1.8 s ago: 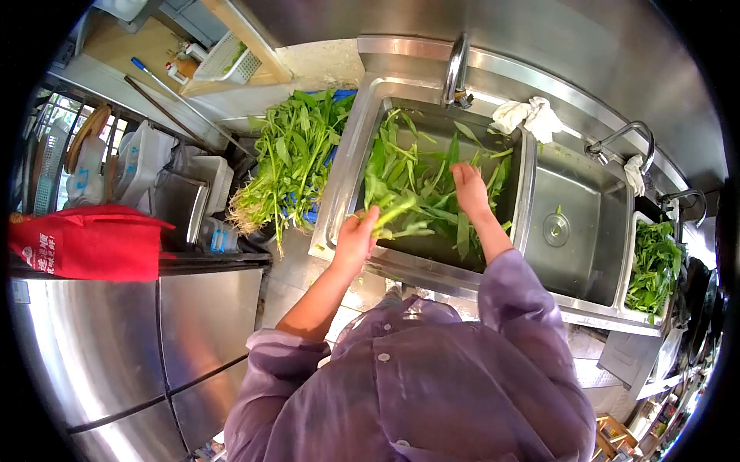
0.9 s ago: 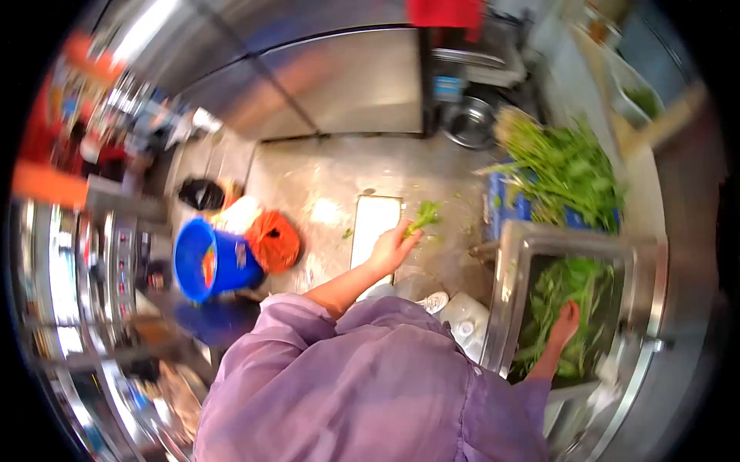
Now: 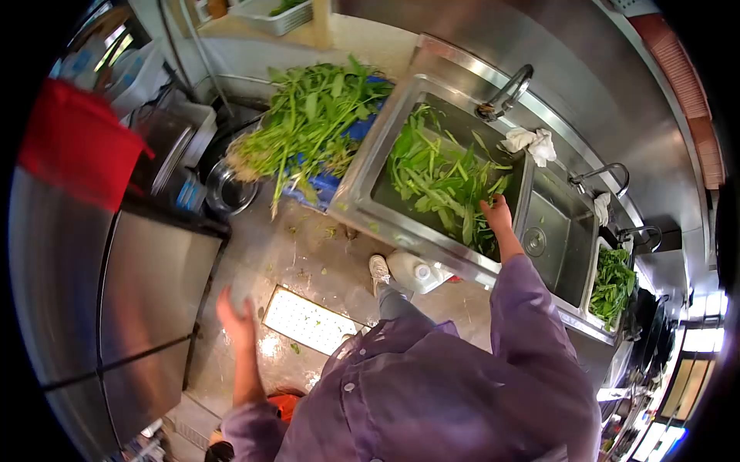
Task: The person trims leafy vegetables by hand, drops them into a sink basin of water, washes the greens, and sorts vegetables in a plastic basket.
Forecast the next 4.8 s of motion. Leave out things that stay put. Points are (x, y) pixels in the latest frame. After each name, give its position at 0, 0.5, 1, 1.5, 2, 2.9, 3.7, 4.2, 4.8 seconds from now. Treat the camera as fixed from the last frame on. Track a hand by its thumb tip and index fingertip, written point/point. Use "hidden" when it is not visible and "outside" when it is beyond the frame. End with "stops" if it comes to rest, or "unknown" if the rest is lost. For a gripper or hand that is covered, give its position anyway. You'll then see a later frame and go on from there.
long water spinach stalk: (281, 173) (281, 173) (294, 159) (275, 119) (326, 54) (381, 112) (402, 151) (421, 158) (410, 148)
left hand: (245, 300)/(228, 287) (316, 178)/(308, 163) (277, 179)/(278, 178) (215, 118)/(218, 119) (213, 39)/(212, 58) (322, 77)/(316, 95) (379, 109)/(370, 121) (410, 121)/(402, 135) (398, 116)/(396, 130)
right hand: (480, 202)/(494, 194) (423, 212)/(427, 202) (420, 161)/(427, 155) (373, 86)/(376, 84) (473, 59)/(479, 50) (500, 151)/(500, 143) (489, 158)/(485, 160) (498, 168)/(490, 171) (465, 157)/(474, 151)

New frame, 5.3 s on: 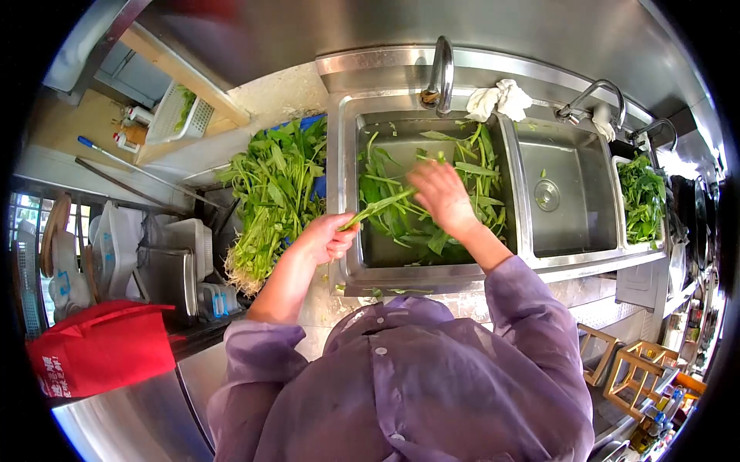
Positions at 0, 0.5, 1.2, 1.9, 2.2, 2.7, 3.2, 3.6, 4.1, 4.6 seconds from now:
long water spinach stalk: (376, 208) (376, 202) (265, 275) hidden hidden hidden hidden hidden hidden hidden
long water spinach stalk: hidden hidden hidden (290, 209) (258, 210) (262, 231) (344, 206) (374, 199) (337, 221) (362, 209)
left hand: (350, 212)/(355, 230) (360, 210)/(362, 220) (263, 281)/(270, 281) (295, 231)/(288, 231) (260, 241)/(259, 245) (224, 300)/(220, 288) (232, 294)/(231, 274) (248, 269)/(253, 244) (234, 267)/(238, 246) (268, 259)/(272, 239)
right hand: (419, 194)/(417, 176) (416, 184)/(414, 168) (370, 230)/(362, 211) (397, 226)/(404, 217) (376, 205)/(381, 199) (340, 168)/(337, 164) (392, 183)/(406, 176) (457, 182)/(449, 162) (414, 210)/(409, 201) (460, 179)/(458, 171)

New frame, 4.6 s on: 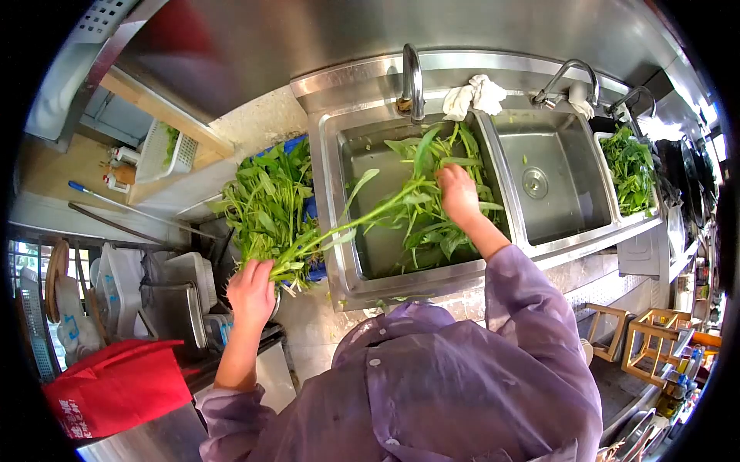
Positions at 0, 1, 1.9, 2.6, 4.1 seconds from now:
long water spinach stalk: (353, 224) (346, 228) (357, 235) (359, 226) (272, 270)
left hand: (269, 284)/(270, 263) (279, 272)/(281, 254) (311, 261)/(306, 257) (318, 251)/(313, 244) (284, 280)/(288, 279)
right hand: (445, 181)/(442, 174) (413, 205)/(410, 196) (407, 193)/(407, 199) (396, 222)/(391, 218) (395, 213)/(395, 206)

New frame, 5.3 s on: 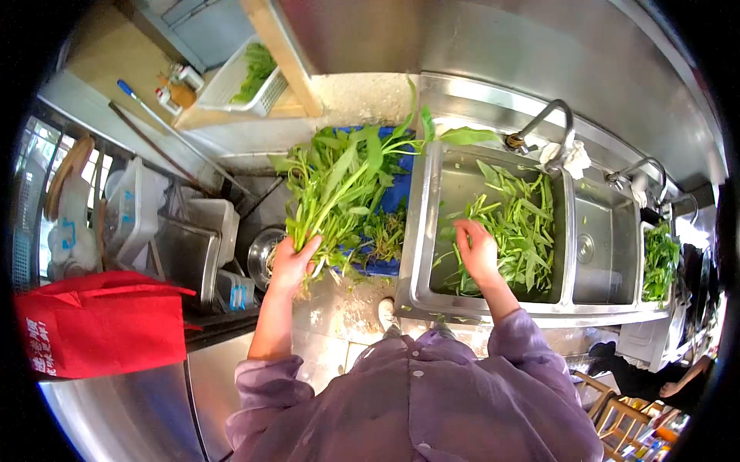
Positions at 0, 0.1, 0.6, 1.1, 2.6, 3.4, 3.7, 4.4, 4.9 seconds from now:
leafy water spinach stems with roots: (345, 185) (356, 188) (432, 207) (461, 217) (455, 238) (463, 237) (466, 236) (493, 229) (507, 402)
left hand: (318, 240)/(314, 237) (320, 242)/(315, 238) (389, 236)/(384, 232) (418, 239)/(411, 236) (432, 254)/(424, 246) (462, 251)/(454, 254) (469, 252)/(462, 258) (496, 252)/(487, 246) (478, 410)/(502, 398)
right hand: (462, 229)/(460, 224) (475, 211)/(473, 202) (516, 203)/(518, 192) (550, 201)/(549, 205) (531, 217)/(532, 205) (503, 222)/(497, 229) (493, 254)/(485, 245) (511, 269)/(505, 249) (512, 393)/(508, 387)

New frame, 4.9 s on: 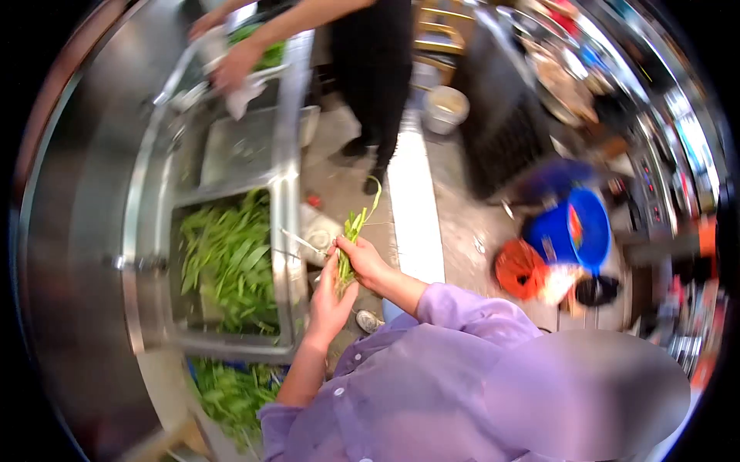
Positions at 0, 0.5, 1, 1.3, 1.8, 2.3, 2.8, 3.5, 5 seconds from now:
leafy water spinach stems with roots: (348, 243) (571, 236) hidden hidden hidden hidden hidden hidden hidden
thick water spinach stalk: hidden hidden hidden hidden (268, 415) (237, 437) (175, 455) (190, 381) (218, 321)
left hand: (353, 285)/(337, 258) (400, 290)/(398, 285) (428, 329)/(418, 324) (368, 377)/(356, 376) (297, 415)/(292, 421) (255, 452)/(269, 454) outside (209, 440)/(205, 443) (204, 362)/(207, 369)
right hand: (340, 237)/(335, 244) (576, 223)/(571, 222) (549, 202)/(553, 204) (397, 273)/(392, 266) (304, 352)/(300, 347) (262, 378)/(258, 374) (192, 355)/(190, 354) (188, 317)/(176, 318) (216, 260)/(222, 268)

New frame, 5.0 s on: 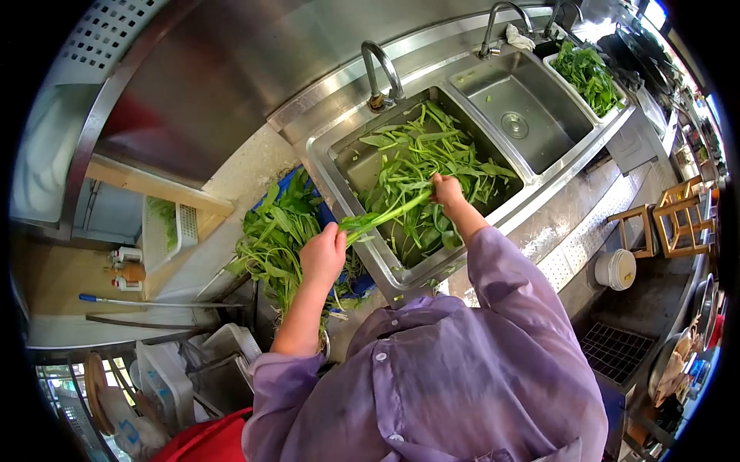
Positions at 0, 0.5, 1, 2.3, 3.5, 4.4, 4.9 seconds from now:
thick water spinach stalk: (387, 215) (368, 222) (368, 222) (349, 244) hidden hidden hidden
leafy water spinach bunch: hidden hidden hidden hidden (236, 276) (259, 248) (332, 222)
left hand: (344, 233)/(336, 238) (333, 230)/(325, 240) (344, 225)/(335, 238) (341, 247)/(344, 251) (229, 328)/(224, 323) (214, 317)/(213, 306) (277, 284)/(276, 279)
right hand: (434, 172)/(428, 181) (409, 207)/(408, 202) (403, 204)/(404, 196) (387, 190)/(383, 202) (388, 215)/(386, 212) (350, 197)/(349, 185) (445, 147)/(442, 150)

